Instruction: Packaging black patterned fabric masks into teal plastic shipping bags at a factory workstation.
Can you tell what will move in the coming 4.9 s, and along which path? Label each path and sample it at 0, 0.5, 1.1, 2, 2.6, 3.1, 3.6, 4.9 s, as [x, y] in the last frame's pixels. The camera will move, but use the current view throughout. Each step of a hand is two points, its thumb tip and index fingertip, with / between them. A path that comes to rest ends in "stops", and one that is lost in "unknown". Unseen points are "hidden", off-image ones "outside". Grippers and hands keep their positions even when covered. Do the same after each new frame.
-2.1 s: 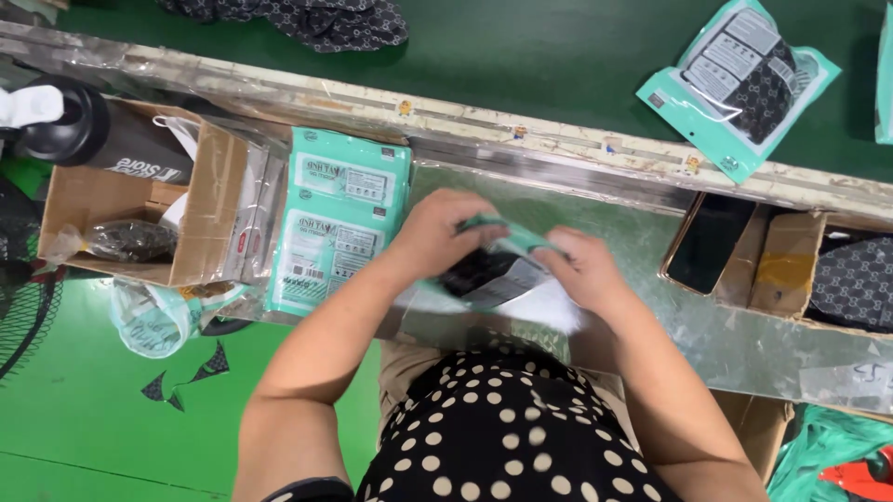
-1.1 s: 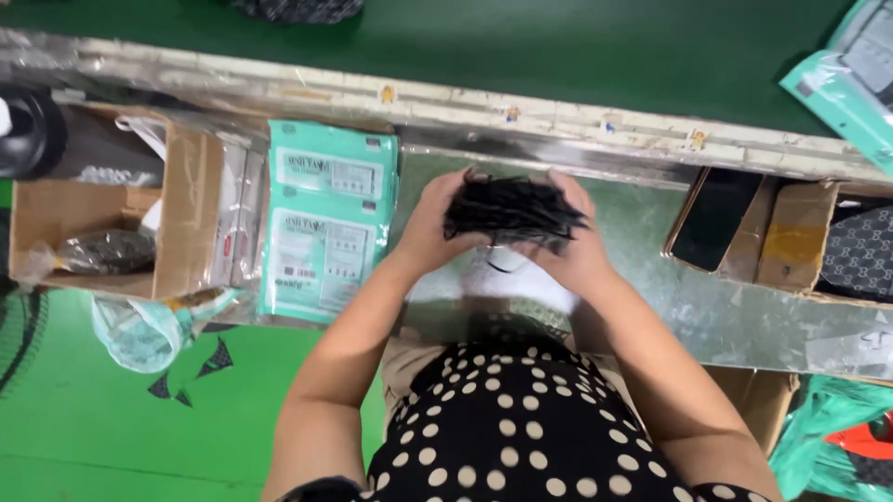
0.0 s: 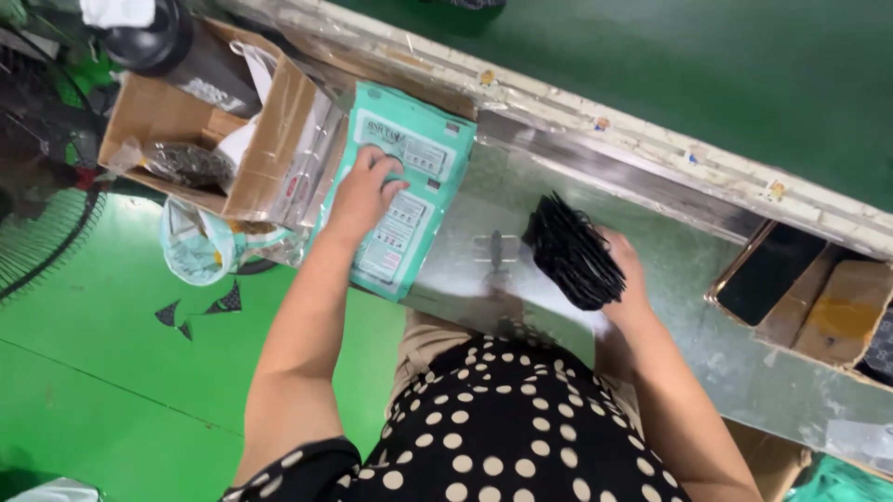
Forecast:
stack of black patterned masks: [575, 251] [585, 243] [545, 273] [531, 286] [533, 279] [533, 255] outside hidden
teal plastic bag: [391, 223] [517, 192] [551, 271] [551, 284] [544, 278] [551, 259] outside outside
stack of black patterned masks: outside outside outside outside outside outside outside [579, 266]
teal plastic bag: hidden [404, 190] [404, 190] [404, 190] [404, 190] [404, 190] [404, 190] [373, 198]
left hand: [406, 187]/[397, 173] [487, 246]/[503, 233] [528, 230]/[532, 227] [552, 249]/[552, 237] [553, 246]/[554, 235] [534, 196]/[530, 186] [470, 2]/outside [425, 181]/[424, 165]
right hand: [581, 259]/[586, 234] [572, 263]/[569, 239] [537, 293]/[539, 273] [564, 252]/[563, 241] [563, 249]/[567, 242] [609, 249]/[613, 248] [631, 258]/[630, 246] [573, 285]/[577, 254]

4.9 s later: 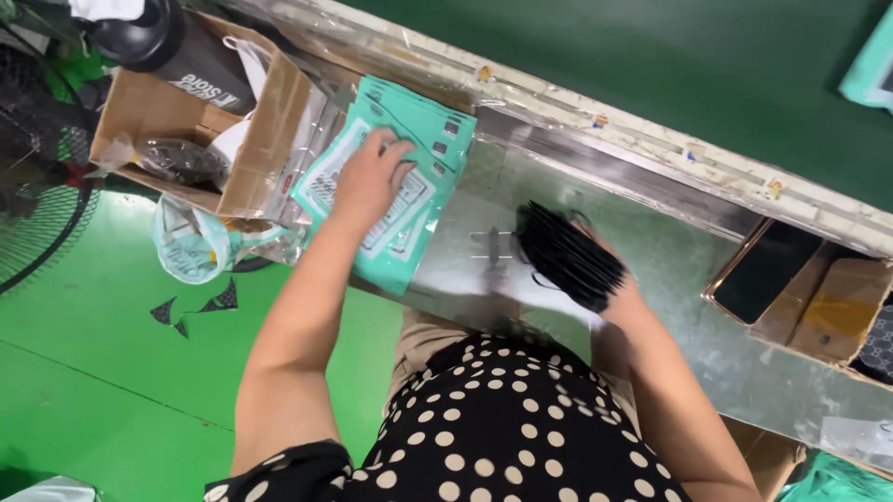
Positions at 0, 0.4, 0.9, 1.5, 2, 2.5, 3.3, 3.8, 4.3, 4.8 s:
stack of black patterned masks: [569, 257] [562, 262] [577, 239] [577, 235] [533, 284] [534, 274] [572, 180] [825, 51] stops
teal plastic bag: [360, 188] [353, 186] [442, 165] [523, 239] [534, 273] [545, 271] [594, 183] [838, 47] stops
stack of black patterned masks: outside outside outside outside outside outside outside outside [566, 220] [574, 243]
left hand: [413, 171]/[412, 155] [406, 165]/[402, 145] [461, 220]/[479, 203] [519, 217]/[516, 180] [552, 244]/[555, 238] [543, 244]/[548, 232] [503, 120]/[497, 82] outside [538, 257]/[539, 171] [472, 201]/[488, 175]
right hand: [564, 275]/[568, 244] [580, 267]/[577, 244] [548, 273]/[555, 248] [544, 269]/[544, 253] [523, 292]/[525, 268] [551, 247]/[552, 235] [616, 228]/[614, 221] [612, 230]/[619, 215] [543, 258]/[613, 193] [563, 247]/[563, 217]

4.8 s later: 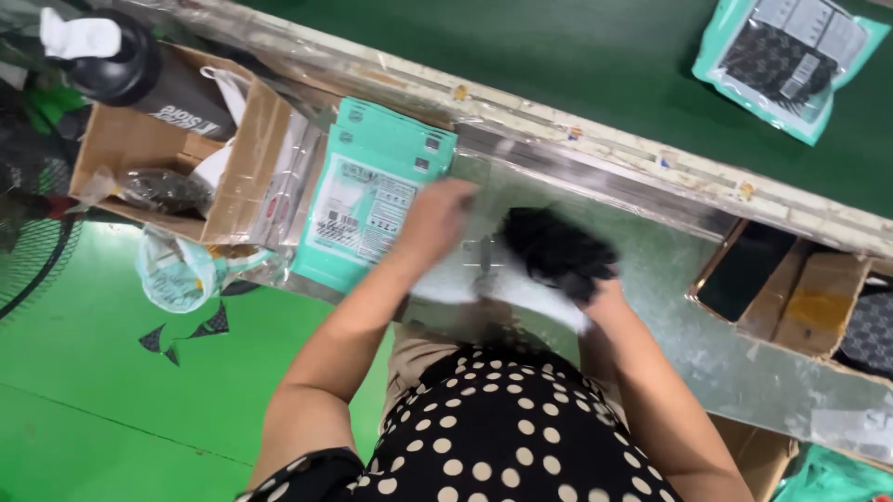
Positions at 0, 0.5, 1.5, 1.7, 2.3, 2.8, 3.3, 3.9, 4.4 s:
stack of black patterned masks: [561, 251] [556, 246] [510, 281] [495, 282] [503, 292] [522, 219] [781, 83] stops
teal plastic bag: [363, 212] [377, 195] [492, 288] [503, 273] [513, 292] [535, 223] [759, 71] stops
stack of black patterned masks: [406, 7] [406, 7] [406, 7] [406, 7] [406, 7] [406, 7] outside [555, 242] [564, 256]
left hand: [458, 214]/[473, 187] [427, 189]/[412, 183] [518, 230]/[521, 230] [525, 233]/[525, 231] [526, 261]/[526, 250] [494, 151]/[487, 127] [425, 8]/outside [523, 278]/[534, 188] [418, 193]/[418, 176]
right hand: [551, 254]/[549, 225] [553, 268]/[554, 246] [518, 293]/[513, 277] [524, 287]/[518, 272] [534, 262]/[531, 252] [602, 236]/[597, 233] [604, 234]/[609, 215] [529, 286]/[544, 230] [545, 265]/[540, 246]

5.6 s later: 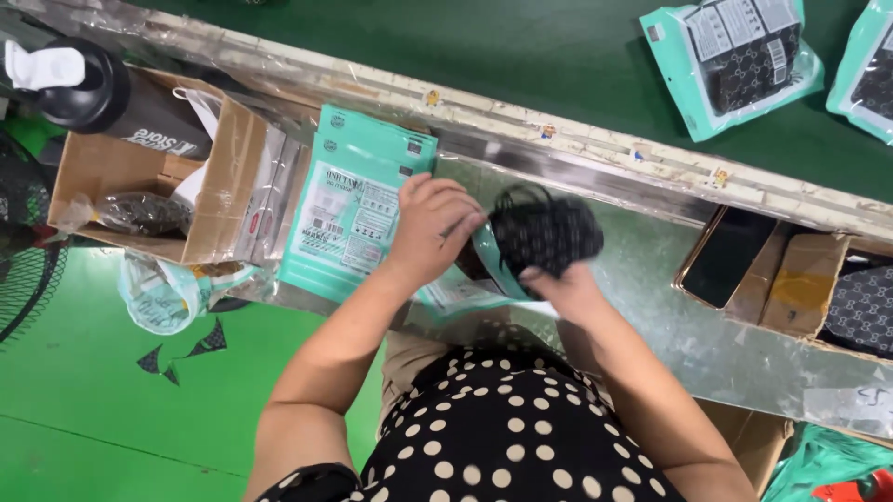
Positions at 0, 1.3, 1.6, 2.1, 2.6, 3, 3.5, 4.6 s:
stack of black patterned masks: [544, 234] [504, 268] [503, 222] outside stops
teal plastic bag: [467, 272] [544, 271] [527, 221] outside stops
stack of black patterned masks: outside outside outside outside outside outside [478, 197] [523, 256]
smartphone: [726, 257] [726, 257] [726, 257] [726, 257] [726, 257] [726, 257] [728, 222] [716, 232]
left hand: [482, 218]/[481, 214] [491, 217]/[487, 214] [469, 197]/[466, 178] [454, 219]/[455, 191] [385, 36]/outside [375, 9]/outside [458, 222]/[463, 203] [497, 260]/[507, 196]
right hand: [523, 271]/[522, 247] [522, 250]/[536, 247] [587, 229]/[585, 228] [515, 245]/[515, 226] [520, 238]/[522, 220] [599, 234]/[622, 213] [693, 225]/[769, 205] [538, 279]/[563, 233]

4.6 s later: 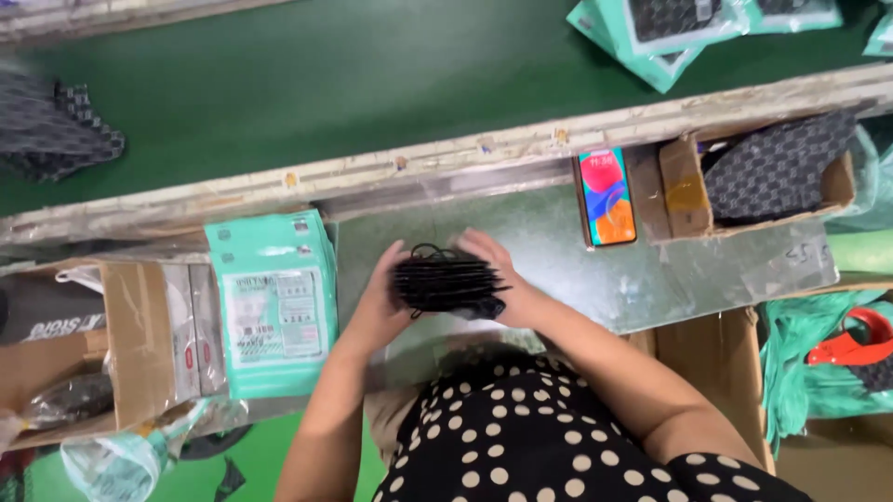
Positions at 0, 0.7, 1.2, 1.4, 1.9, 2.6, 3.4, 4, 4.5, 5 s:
stack of black patterned masks: [446, 282] [461, 286] [457, 262] [456, 263] [473, 218] [450, 236] hidden hidden [463, 212] [424, 314]
teal plastic bag: [275, 314] [275, 314] [257, 312] [257, 310] [269, 300] [282, 291] [303, 254] [284, 351] [376, 344] [413, 307]
left hand: [417, 299]/[400, 239] [362, 296]/[365, 269] [272, 256]/[255, 256] [272, 258]/[241, 247] [275, 253]/[253, 245] [289, 248]/[271, 245] [353, 258]/[369, 232] [329, 319]/[274, 298] [351, 290]/[356, 278] [398, 264]/[390, 265]
right hand: [461, 300]/[460, 251] [457, 282]/[441, 261] [473, 288]/[457, 273] [466, 291]/[453, 272] [466, 243]/[469, 231] [434, 268]/[410, 256] unknown

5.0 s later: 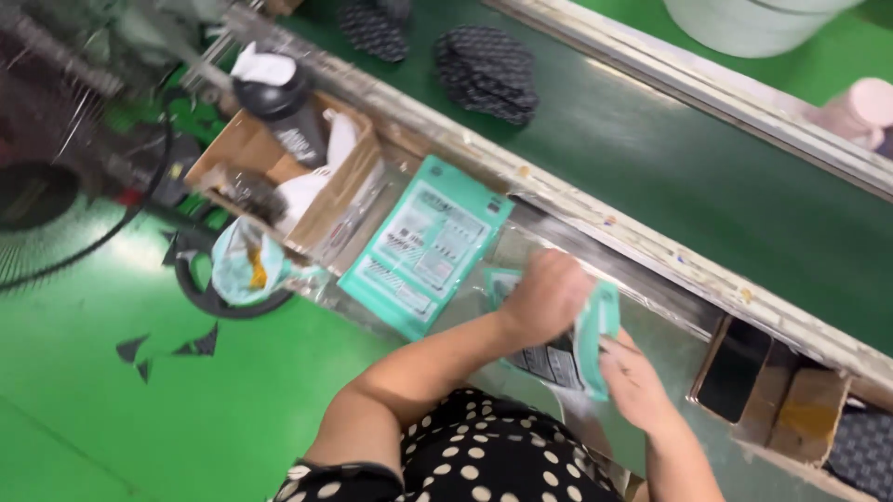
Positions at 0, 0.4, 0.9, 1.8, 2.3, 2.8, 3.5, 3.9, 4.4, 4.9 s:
stack of black patterned masks: [551, 351] [542, 352] [560, 306] [808, 221] stops
teal plastic bag: [558, 339] [554, 346] [575, 312] [809, 206] stops
stack of black patterned masks: [486, 72] [486, 72] [486, 72] [596, 311] [567, 340] [592, 318] [607, 321] [530, 344] stops
teal plastic bag: [421, 254] [421, 254] [421, 254] [421, 254] [421, 254] [440, 229] [563, 298] [532, 332] [543, 340] [542, 337]
left hand: [592, 301]/[580, 296] [586, 320]/[582, 311] [589, 267]/[586, 254] [559, 337]/[580, 266] [511, 289]/[534, 280] [478, 229]/[468, 220] [562, 286]/[563, 252] [572, 298]/[576, 298] [569, 317]/[567, 309] [565, 312]/[563, 303]
right hand: [585, 359]/[578, 339] [586, 327]/[586, 315] [627, 322]/[625, 322] [581, 347]/[633, 301] [577, 337]/[580, 308] [580, 330]/[584, 315] [562, 337]/[564, 318] [541, 351]/[540, 340] [566, 328]/[570, 311] [566, 322]/[568, 316]

